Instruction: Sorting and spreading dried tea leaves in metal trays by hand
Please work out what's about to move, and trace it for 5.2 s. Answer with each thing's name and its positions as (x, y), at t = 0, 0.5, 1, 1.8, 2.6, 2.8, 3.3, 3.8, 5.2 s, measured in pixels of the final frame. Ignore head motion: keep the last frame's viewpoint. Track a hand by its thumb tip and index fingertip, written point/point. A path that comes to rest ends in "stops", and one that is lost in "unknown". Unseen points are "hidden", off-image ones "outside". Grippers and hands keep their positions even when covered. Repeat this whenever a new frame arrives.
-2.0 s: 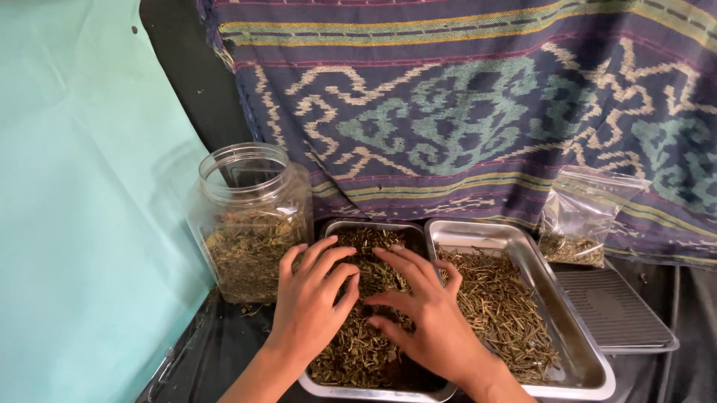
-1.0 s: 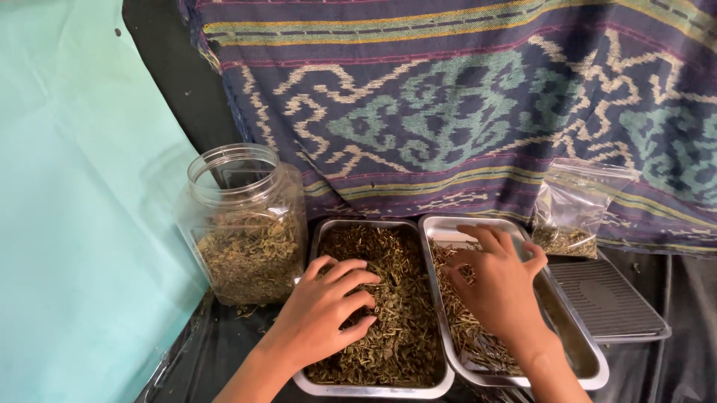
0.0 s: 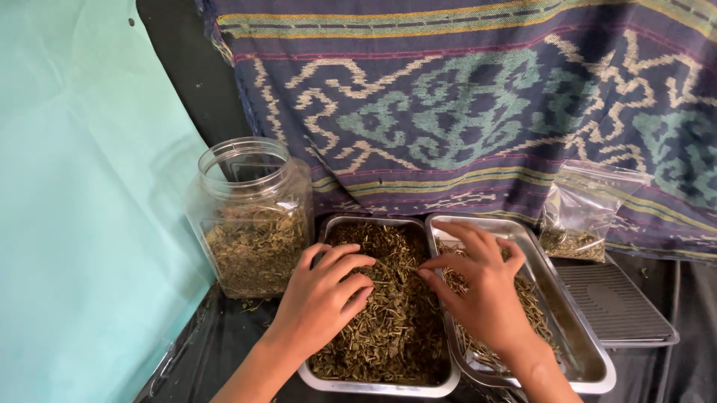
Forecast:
dried green tea leaf: hidden hidden hidden hidden hidden hidden (399, 307) (343, 230) hidden
left hand: (368, 288)/(368, 288) (366, 289)/(370, 287) (370, 290)/(375, 285) (382, 299)/(380, 297) (366, 285)/(366, 283) (366, 285)/(368, 283) (394, 313)/(399, 300) (334, 236)/(333, 224) (383, 298)/(386, 281)
right hand: (422, 276)/(424, 271) (402, 315)/(398, 303) (389, 318)/(391, 315) (396, 303)/(398, 299) (437, 280)/(439, 270) (404, 334)/(408, 323) (400, 310)/(402, 304) (410, 284)/(405, 279) (396, 298)/(394, 292)

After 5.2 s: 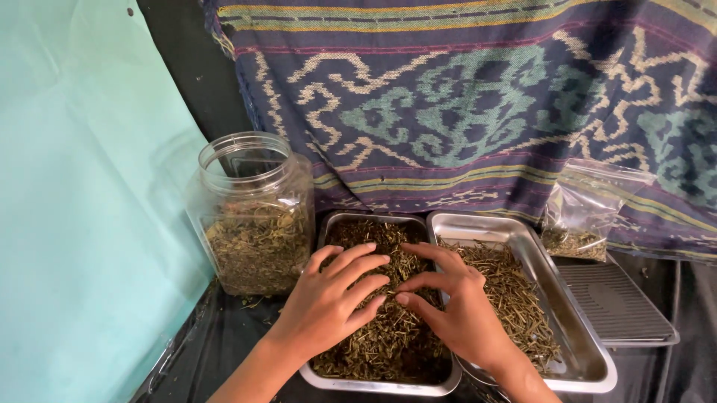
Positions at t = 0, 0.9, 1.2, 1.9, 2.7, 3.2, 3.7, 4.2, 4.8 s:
left hand: (384, 296)/(387, 279) (372, 282)/(367, 275) (368, 276)/(369, 266) (372, 285)/(376, 276) (395, 317)/(397, 299) (343, 229)/(340, 219) (242, 151)/(246, 157) (375, 279)/(375, 274) (393, 301)/(392, 294)
right hand: (397, 297)/(395, 291) (386, 355)/(387, 349) (386, 358)/(389, 353) (390, 355)/(388, 353) (397, 310)/(394, 306) (409, 281)/(402, 279) (447, 280)/(418, 261) (415, 298)/(406, 284) (399, 305)/(393, 297)

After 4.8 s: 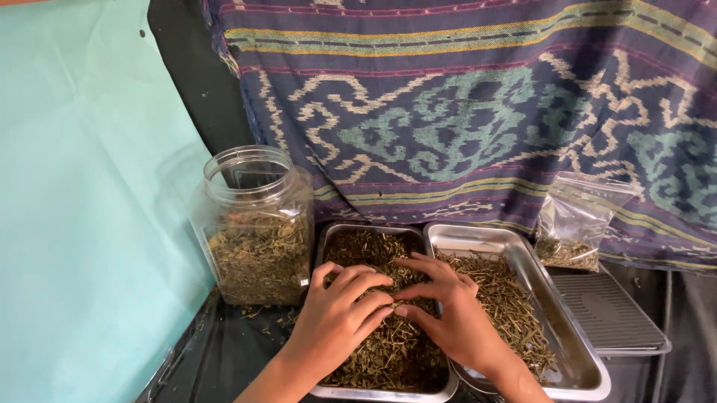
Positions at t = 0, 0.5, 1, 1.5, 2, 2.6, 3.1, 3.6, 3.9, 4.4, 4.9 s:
dried green tea leaf: (394, 305) (325, 203) hidden hidden hidden hidden hidden hidden hidden hidden hidden
left hand: (390, 308)/(389, 301) (315, 204)/(310, 206) (308, 228)/(316, 218) (350, 271)/(358, 255) (333, 266)/(341, 251) (342, 267)/(348, 255) (355, 284)/(358, 280) (352, 276)/(358, 269) (355, 285)/(351, 289) (361, 291)/(360, 281) (363, 295)/(363, 290)
right hand: (396, 312)/(390, 304) (404, 303)/(398, 297) (388, 318)/(387, 297) (382, 330)/(383, 296) (325, 362)/(318, 288) (356, 301)/(358, 285) (388, 313)/(391, 280) (371, 311)/(375, 300) (373, 308)/(377, 302) (377, 312)/(375, 307) (383, 304)/(380, 283)

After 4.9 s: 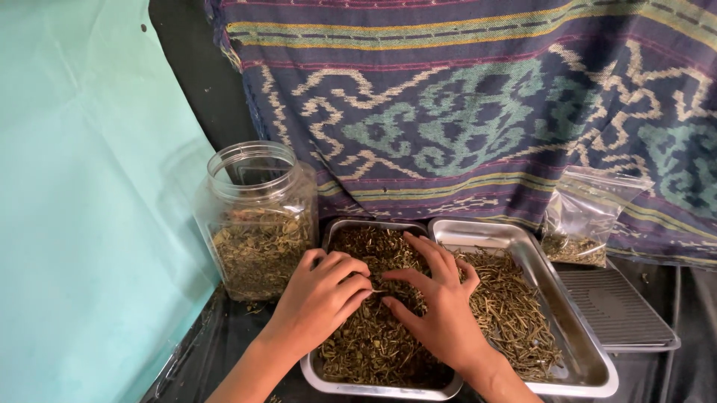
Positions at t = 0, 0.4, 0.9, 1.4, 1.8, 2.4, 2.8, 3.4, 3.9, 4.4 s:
thin dried tea stem: (379, 292) (436, 262) hidden hidden hidden hidden hidden hidden hidden hidden
left hand: (367, 291)/(368, 286) (360, 286)/(364, 284) (348, 276)/(358, 260) (348, 280)/(362, 272) (347, 272)/(364, 250) (363, 285)/(367, 281) (359, 283)/(372, 271) (379, 305)/(379, 297) (258, 158)/(259, 159) (242, 157)/(247, 160)
right hand: (387, 300)/(385, 279) (446, 274)/(445, 267) (365, 327)/(358, 311) (355, 332)/(363, 328) (412, 294)/(413, 291) (409, 298)/(409, 295) (388, 310)/(389, 297) (410, 293)/(407, 289) (402, 298)/(408, 297) (416, 291)/(413, 287)

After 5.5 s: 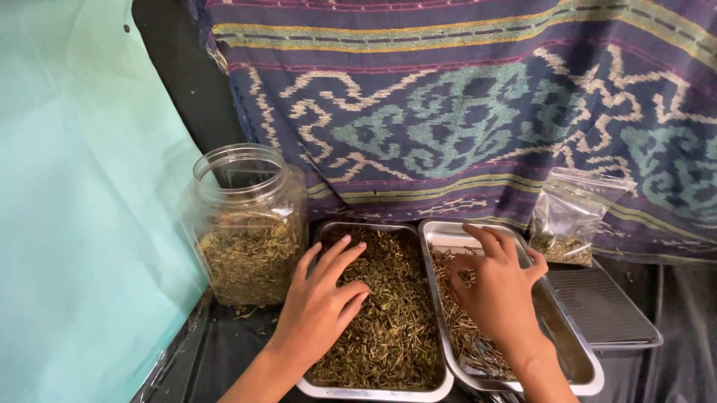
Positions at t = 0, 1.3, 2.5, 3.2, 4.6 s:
left hand: (365, 294)/(366, 294) (381, 303)/(377, 298) (363, 289)/(360, 289) (352, 255)/(351, 246) (355, 307)/(346, 289)
right hand: (450, 276)/(448, 280) (387, 302)/(385, 298) (387, 283)/(387, 261) (386, 284)/(387, 265) (395, 288)/(395, 271)

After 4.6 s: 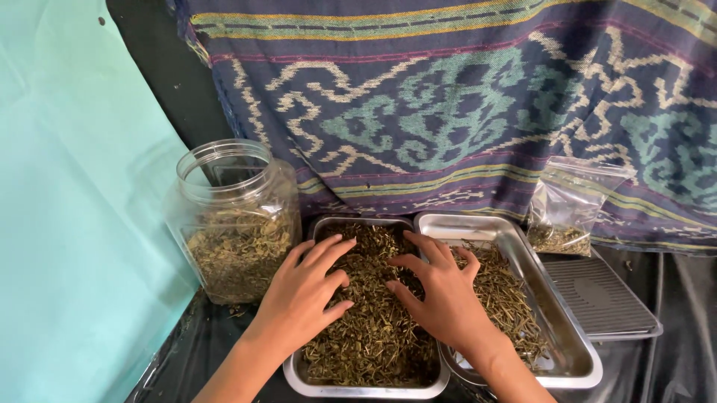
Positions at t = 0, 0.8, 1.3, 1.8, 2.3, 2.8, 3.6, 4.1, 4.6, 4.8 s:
dried green tea leaf: hidden hidden hidden (376, 289) (363, 265) (241, 165) hidden hidden hidden hidden
left hand: (350, 304)/(340, 286) (364, 299)/(356, 295) (366, 298)/(358, 287) (372, 293)/(375, 283) (356, 264)/(350, 253) (229, 160)/(234, 165) (355, 278)/(363, 264) (351, 277)/(358, 272) (354, 279)/(358, 272) (363, 286)/(364, 277)
right hand: (390, 284)/(390, 266) (370, 302)/(366, 291) (379, 293)/(374, 284) (379, 289)/(370, 290) (386, 278)/(373, 273) (384, 281)/(379, 280) (365, 309)/(367, 299) (365, 305)/(367, 299) (375, 293)/(376, 286) (387, 279)/(383, 274)

